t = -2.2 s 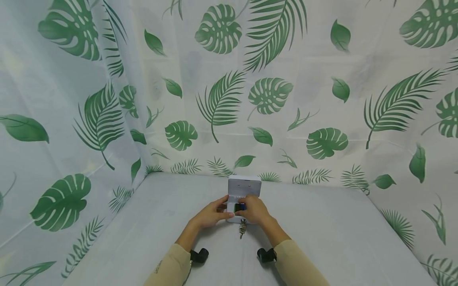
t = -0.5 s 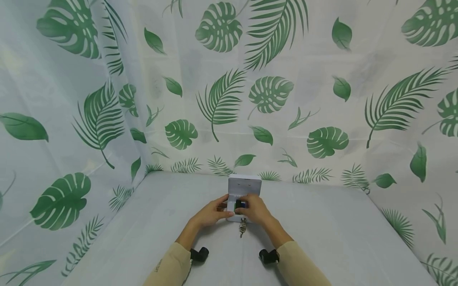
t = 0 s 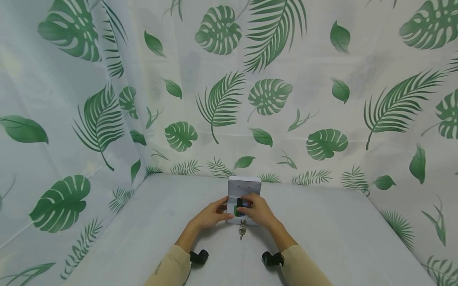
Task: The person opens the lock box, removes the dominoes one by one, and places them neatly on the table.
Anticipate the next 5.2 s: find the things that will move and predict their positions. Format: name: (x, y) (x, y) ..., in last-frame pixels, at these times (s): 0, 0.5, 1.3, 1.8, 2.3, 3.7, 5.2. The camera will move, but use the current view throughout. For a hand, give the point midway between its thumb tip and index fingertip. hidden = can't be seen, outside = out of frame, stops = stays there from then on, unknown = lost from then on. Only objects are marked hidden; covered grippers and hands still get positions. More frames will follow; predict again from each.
black domino: (240, 203) (247, 198) (257, 198) (261, 199) (263, 201) (265, 208) (266, 211)
right hand: (247, 203) (254, 198) (263, 199) (268, 200) (270, 202) (273, 208) (273, 213)

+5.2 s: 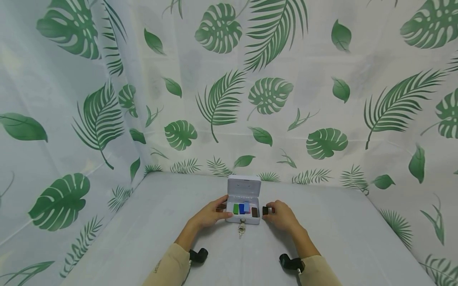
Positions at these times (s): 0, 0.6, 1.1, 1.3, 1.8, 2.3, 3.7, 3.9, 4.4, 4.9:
right hand: (272, 212) (272, 212) (272, 212) (272, 211) (272, 205) (270, 201) (259, 204) (258, 204) (257, 205) (255, 207)

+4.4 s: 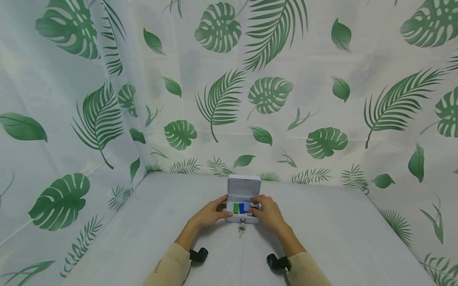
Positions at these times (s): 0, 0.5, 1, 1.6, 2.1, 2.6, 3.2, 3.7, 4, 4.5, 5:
light blue domino: (247, 207) (247, 207) (247, 207) (247, 207) (247, 206) (246, 206) (247, 206) (247, 204) (249, 203) (254, 200) (256, 200)

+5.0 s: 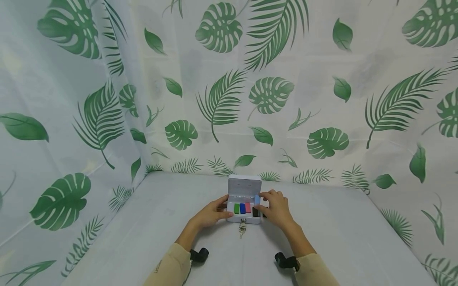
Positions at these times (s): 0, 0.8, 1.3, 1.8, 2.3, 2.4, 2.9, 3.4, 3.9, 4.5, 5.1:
light blue domino: (257, 200) (261, 200) (264, 200) (267, 201) (268, 203) (269, 203) (271, 205) (271, 207) (271, 209) stops
right hand: (264, 201) (268, 201) (271, 201) (274, 201) (276, 203) (276, 203) (278, 206) (278, 207) (279, 211) stops

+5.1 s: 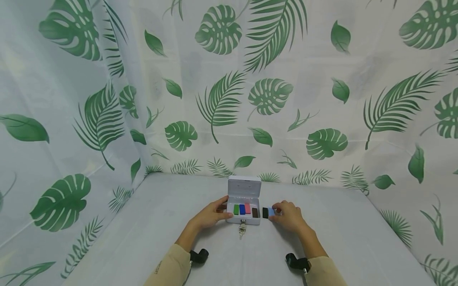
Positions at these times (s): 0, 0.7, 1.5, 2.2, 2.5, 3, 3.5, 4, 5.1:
right hand: (278, 213) (278, 213) (277, 209) (273, 206) (271, 205) (268, 206) (264, 207) (262, 209) (261, 210)

